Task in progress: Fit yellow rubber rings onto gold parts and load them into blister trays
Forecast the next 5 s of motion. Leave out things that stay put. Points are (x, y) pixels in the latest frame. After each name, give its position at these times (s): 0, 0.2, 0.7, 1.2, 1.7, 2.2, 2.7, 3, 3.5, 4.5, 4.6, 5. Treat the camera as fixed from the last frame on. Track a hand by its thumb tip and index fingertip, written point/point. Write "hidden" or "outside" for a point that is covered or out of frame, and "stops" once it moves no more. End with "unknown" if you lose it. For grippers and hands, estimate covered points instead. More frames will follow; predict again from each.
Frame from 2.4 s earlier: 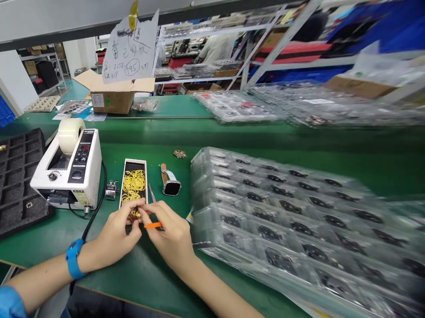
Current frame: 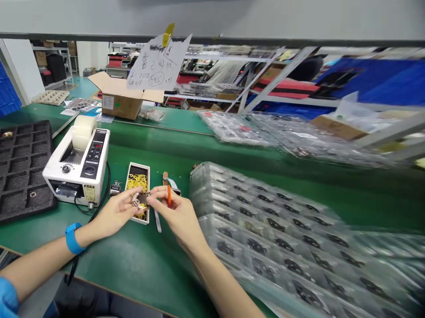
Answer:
orange stick tool: (169, 196) (169, 201) (162, 203) (156, 202) (156, 204) (161, 222) (159, 218) (158, 219) (158, 217) (170, 210) (159, 218) (155, 221)
round gold watch case: (139, 201) (141, 203) (141, 203) (139, 202) (136, 206) (133, 203) (135, 203) (134, 204) (136, 208) (132, 211) (133, 212) (127, 213)
left hand: (145, 210)/(146, 189) (145, 212)/(147, 190) (148, 212)/(148, 192) (147, 209)/(146, 195) (140, 205)/(142, 200) (143, 204)/(134, 200) (147, 209)/(140, 201) (146, 211)/(141, 203) (144, 213)/(140, 203) (142, 209)/(136, 208) (141, 210)/(137, 210) (134, 215)/(129, 214)
right hand: (147, 197)/(148, 203) (147, 201)/(147, 207) (147, 200)/(145, 206) (146, 200)/(144, 206) (141, 202)/(143, 209) (147, 207)/(142, 205) (145, 205)/(141, 206) (144, 208)/(139, 206) (144, 207)/(140, 208) (152, 202)/(148, 206) (143, 208)/(141, 214) (137, 211)/(139, 225)

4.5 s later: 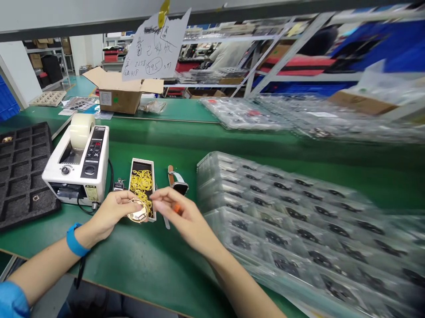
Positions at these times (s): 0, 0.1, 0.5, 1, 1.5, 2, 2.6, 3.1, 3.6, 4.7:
orange stick tool: (177, 208) (165, 217) (161, 221) (160, 219) (165, 216) (163, 224) (215, 264) (190, 217) (168, 219) (165, 223)
round gold watch case: (137, 211) (137, 212) (131, 214) (130, 215) (135, 210) (140, 215) (164, 237) (156, 213) (148, 217) (146, 221)
piece of clear tape: hidden hidden hidden hidden hidden hidden (65, 196) (103, 200) (147, 223) (145, 226)
left hand: (147, 208)/(140, 207) (146, 210)/(141, 210) (139, 215)/(134, 214) (138, 215)/(131, 215) (143, 208)/(135, 216) (136, 223)/(151, 209) (63, 196)/(64, 203) (105, 196)/(100, 209) (146, 216)/(139, 223) (142, 219)/(137, 224)
right hand: (156, 201)/(153, 205) (148, 208)/(146, 213) (142, 211)/(145, 226) (140, 210)/(147, 229) (142, 206)/(152, 228) (142, 206)/(146, 226) (174, 246)/(172, 254) (168, 214)/(163, 221) (157, 215)/(157, 225) (155, 218)/(156, 229)

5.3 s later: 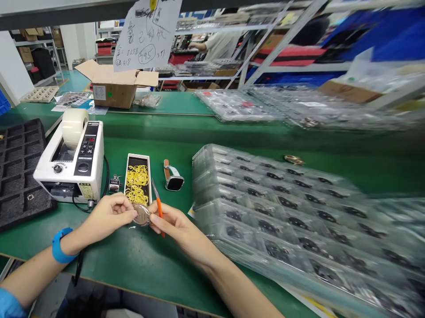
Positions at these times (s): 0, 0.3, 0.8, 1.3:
round gold watch case: (141, 215) (140, 214) (139, 211) (139, 226)
left hand: (137, 213)/(131, 219) (137, 213)/(130, 218) (135, 212)/(128, 216) (144, 228)/(151, 222)
right hand: (148, 213)/(152, 225) (147, 213)/(150, 223) (147, 212)/(150, 223) (155, 223)/(153, 229)

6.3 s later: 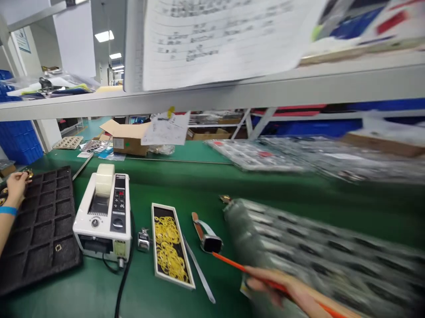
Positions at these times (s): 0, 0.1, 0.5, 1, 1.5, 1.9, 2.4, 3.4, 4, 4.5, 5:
orange stick tool: hidden (300, 296) (255, 264) (232, 295) outside outside outside (273, 316) (220, 295) (199, 283) (226, 292)
round gold watch case: (26, 175) (30, 174) (172, 264) (166, 257) (167, 257) (170, 262) (166, 267) (172, 281) (177, 281) (179, 279) (176, 273)
left hand: (28, 171)/(28, 172) (28, 174)/(27, 175) (182, 267)/(179, 251) (169, 260)/(168, 241) (169, 260)/(168, 242) (172, 264)/(174, 247) (178, 276)/(172, 253) (188, 291)/(178, 276) (184, 281)/(183, 267) (195, 293)/(188, 268) (182, 278)/(177, 259)

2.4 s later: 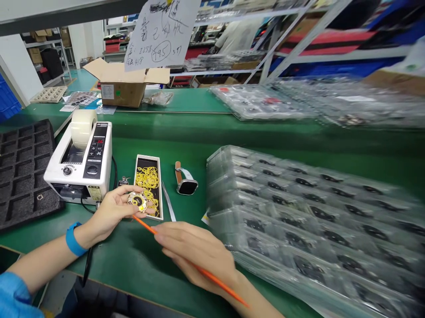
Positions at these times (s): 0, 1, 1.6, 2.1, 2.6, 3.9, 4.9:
orange stick tool: (188, 259) (221, 227) (180, 217) (165, 211) (185, 215) (162, 198) (329, 170)
round gold watch case: (137, 202) (140, 212) (145, 211) (148, 209) (146, 206) (136, 195) (138, 209)
left hand: (145, 208)/(144, 190) (152, 217)/(146, 208) (151, 211)/(153, 201) (157, 218)/(157, 201) (149, 208)/(149, 195) (138, 201)/(138, 181) (142, 211)/(144, 196)
right hand: (166, 244)/(152, 241) (210, 216)/(183, 214) (159, 210)/(155, 216) (156, 208)/(151, 210) (160, 215)/(167, 225) (157, 202)/(146, 186) (368, 120)/(370, 109)

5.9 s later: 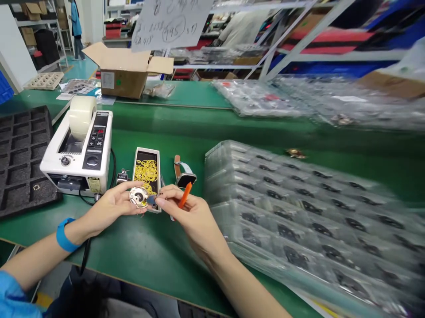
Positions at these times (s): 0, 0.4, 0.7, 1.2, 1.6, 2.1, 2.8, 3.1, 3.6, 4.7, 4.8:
orange stick tool: (184, 198) (180, 200) (175, 201) (173, 198) (167, 201) (164, 208) (182, 243) (169, 225) (168, 225) (165, 224) (164, 223)
round gold watch case: (138, 197) (144, 201) (144, 202) (145, 204) (143, 203) (141, 208) (139, 206) (137, 210) (138, 206) (136, 210) (133, 210)
small dark disc insert: (151, 201) (146, 201) (144, 201) (145, 204) (143, 203) (143, 206) (139, 204) hidden hidden hidden hidden
left hand: (145, 207)/(147, 185) (150, 212)/(153, 190) (152, 213)/(152, 193) (153, 215)/(151, 196) (154, 214)/(150, 196) (150, 207)/(145, 202) (147, 208)/(135, 198) (148, 208)/(139, 201) (151, 213)/(142, 202) (142, 213)/(145, 205) (141, 214)/(145, 204)
right hand: (154, 198)/(156, 204) (151, 202)/(153, 208) (150, 201)/(151, 208) (150, 202)/(152, 211) (148, 200)/(149, 207) (143, 205)/(146, 211) (159, 217)/(152, 216) (148, 209)/(140, 206) (148, 210)/(140, 205) (144, 211)/(139, 210) (143, 212)/(138, 210)

